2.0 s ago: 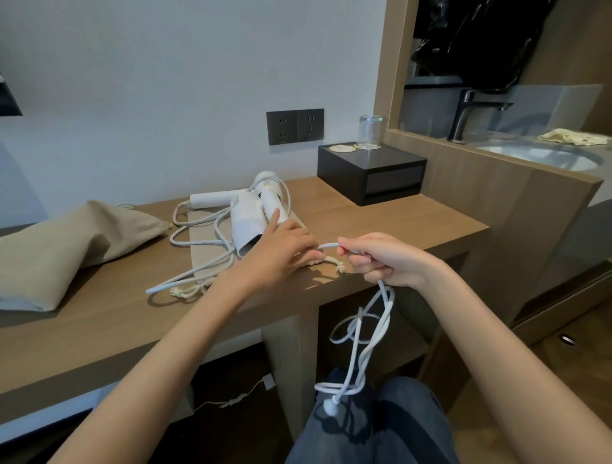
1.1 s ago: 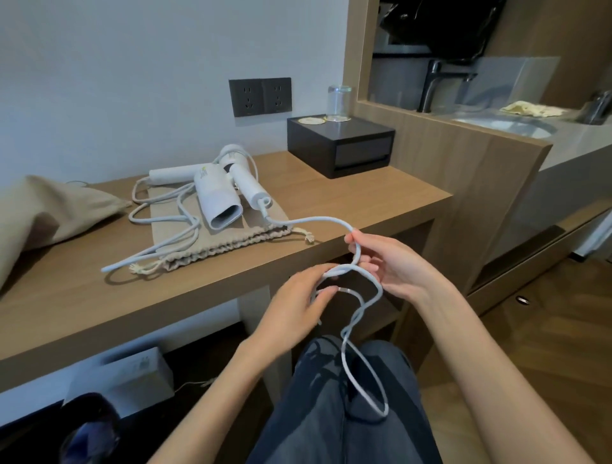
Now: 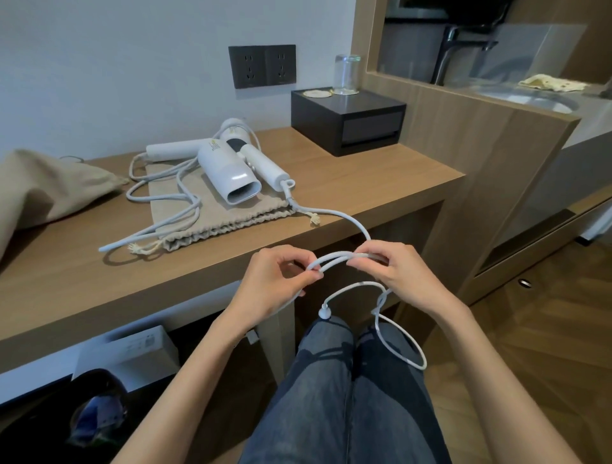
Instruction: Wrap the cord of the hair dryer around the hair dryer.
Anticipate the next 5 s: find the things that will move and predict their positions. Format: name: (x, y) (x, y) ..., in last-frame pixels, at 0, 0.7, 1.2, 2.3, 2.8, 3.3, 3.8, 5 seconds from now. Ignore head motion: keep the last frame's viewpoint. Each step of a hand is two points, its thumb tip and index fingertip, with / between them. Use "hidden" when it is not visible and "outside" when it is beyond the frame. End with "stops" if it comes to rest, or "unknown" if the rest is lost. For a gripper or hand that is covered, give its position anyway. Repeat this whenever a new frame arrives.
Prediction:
left hand: (321, 273)/(323, 269) (313, 281)/(316, 260) (306, 265)/(306, 237) (253, 226)/(254, 256) (266, 181)/(307, 240) (335, 289)/(305, 302) (398, 245)/(408, 262) (380, 215)/(381, 212)
right hand: (348, 258)/(345, 263) (377, 226)/(373, 246) (390, 221)/(372, 227) (371, 245)/(361, 240) (366, 215)/(349, 227) (373, 266)/(404, 280) (423, 235)/(432, 232) (466, 203)/(461, 198)

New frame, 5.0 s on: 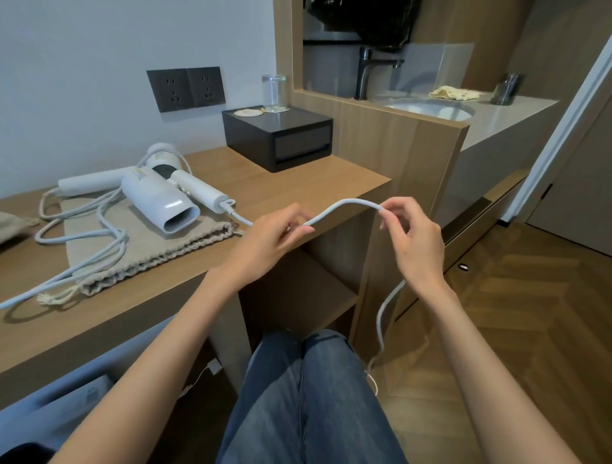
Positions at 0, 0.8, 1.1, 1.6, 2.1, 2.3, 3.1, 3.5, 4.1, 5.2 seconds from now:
white folding hair dryer with cord: (166, 196) (175, 197) (176, 202) (179, 200) (165, 155) (149, 146) (111, 156) (88, 161) (140, 181) (128, 137)
left hand: (311, 227)/(313, 225) (176, 182)/(186, 177) (150, 182)/(160, 178) (152, 172)/(140, 160) (145, 173)/(124, 139) (103, 133)/(98, 122) (82, 123)/(79, 106) (38, 126)/(94, 135) (136, 150)/(108, 97) (84, 119)/(71, 120)
right hand: (385, 208)/(381, 203) (262, 223)/(269, 238) (228, 191)/(246, 218) (198, 187)/(218, 192) (182, 117)/(195, 109) (175, 113)/(197, 105) (176, 196)/(202, 199) (200, 159)/(223, 171) (170, 81)/(164, 109) (142, 171)/(136, 115)

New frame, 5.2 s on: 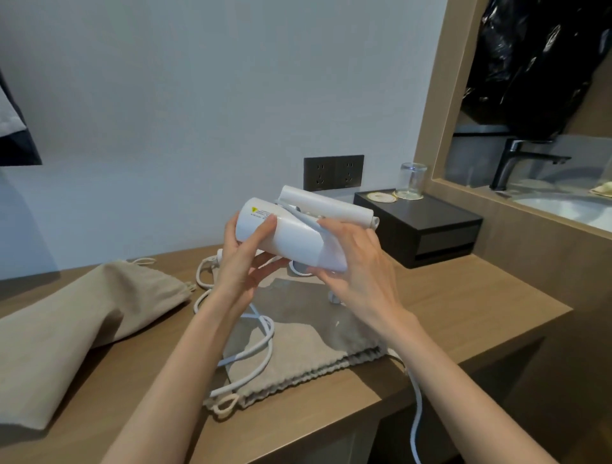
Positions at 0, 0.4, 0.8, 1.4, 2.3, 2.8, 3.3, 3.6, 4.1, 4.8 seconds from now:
white folding hair dryer with cord: (298, 232) (303, 237) (273, 225) (290, 214) (312, 261) (304, 238) (290, 220) (303, 220) (333, 264) (324, 273)
left hand: (274, 219)/(256, 212) (284, 228)/(268, 205) (251, 213)/(229, 206) (262, 215)/(267, 227) (303, 249)/(294, 217) (289, 226)/(271, 204) (258, 213)/(250, 209) (270, 215)/(273, 227) (302, 238)/(317, 216) (314, 259)/(313, 220)
right hand: (308, 271)/(322, 221) (325, 273)/(322, 229) (296, 260)/(287, 250) (339, 265)/(343, 283) (358, 215)/(338, 225) (312, 237)/(294, 233) (307, 273)/(291, 251) (335, 273)/(323, 287) (396, 261)/(410, 275) (373, 230)/(356, 240)

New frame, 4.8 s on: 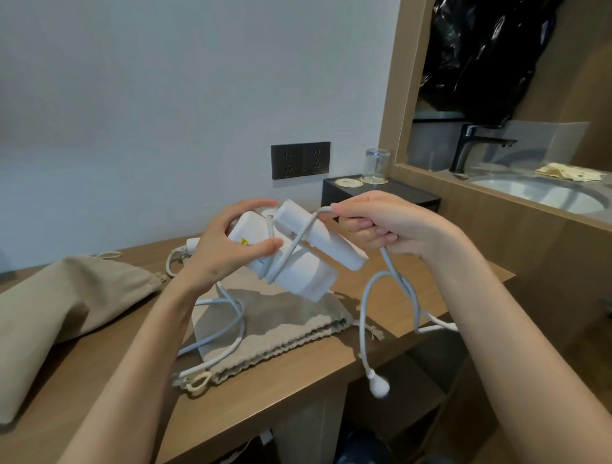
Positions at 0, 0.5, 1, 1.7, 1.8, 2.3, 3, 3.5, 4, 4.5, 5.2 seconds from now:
white folding hair dryer with cord: (290, 252) (254, 221) (236, 244) (255, 263) (255, 263) (259, 263) (259, 263) (259, 269) (258, 272) (256, 274) (252, 266)
left hand: (279, 239)/(276, 202) (235, 205)/(215, 196) (216, 233)/(206, 238) (248, 245)/(258, 233) (253, 251)/(266, 245) (264, 250)/(271, 245) (262, 245)/(263, 247) stops
right hand: (333, 209)/(319, 220) (263, 196)/(261, 215) (246, 253)/(230, 228) (264, 266)/(252, 249) (265, 266)/(255, 254) (337, 272)/(332, 268) (383, 243)/(404, 276) (409, 323)/(409, 345) (411, 436)/(408, 457) (382, 353)/(381, 367) (336, 270)/(338, 292)

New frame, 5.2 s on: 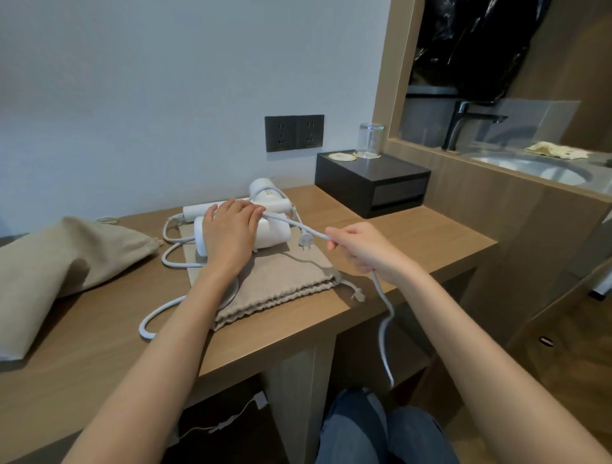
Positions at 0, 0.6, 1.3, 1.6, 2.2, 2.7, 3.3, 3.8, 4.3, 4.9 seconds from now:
white folding hair dryer with cord: (247, 228) (247, 227) (251, 226) (246, 226) (243, 192) (239, 152) (285, 211) (273, 213) (251, 206) (250, 231)
left hand: (252, 209)/(259, 212) (255, 208)/(260, 211) (247, 212)/(252, 196) (244, 260)/(243, 203) (237, 226)/(222, 170) (244, 198)/(200, 138) (268, 240)/(263, 173) (228, 232)/(264, 186) (225, 239)/(241, 180) (248, 264)/(233, 205)
right hand: (327, 229)/(328, 250) (307, 246)/(303, 246) (262, 214)/(260, 223) (266, 218)/(260, 214) (263, 212)/(249, 201) (296, 188)/(294, 202) (340, 183)/(329, 191) (295, 157)/(294, 157) (266, 194)/(253, 195) (272, 234)/(254, 214)

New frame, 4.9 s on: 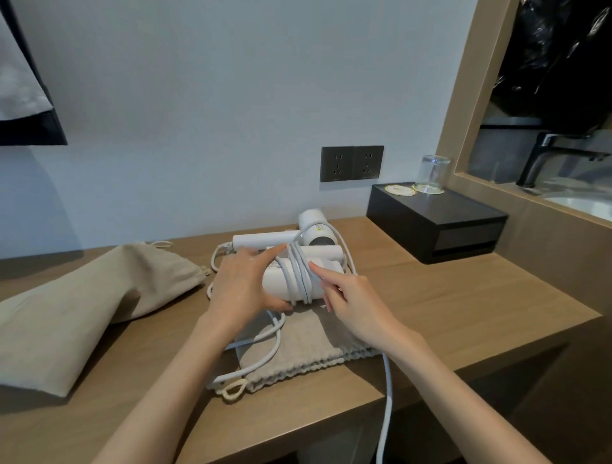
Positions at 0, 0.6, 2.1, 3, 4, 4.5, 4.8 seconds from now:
white folding hair dryer with cord: (298, 274) (303, 274) (340, 295) (297, 276) (304, 275) stops
left hand: (293, 310)/(283, 242) (289, 309)/(301, 249) (331, 327)/(347, 270) (278, 294)/(292, 228) (323, 251)/(322, 265) (330, 263)/(338, 265) (321, 277)/(305, 297)
right hand: (323, 282)/(305, 257) (326, 298)/(307, 278) (372, 237)/(369, 251) (320, 254)/(319, 254) (352, 250)/(342, 252) (346, 260)/(341, 257) (361, 288)/(351, 286)

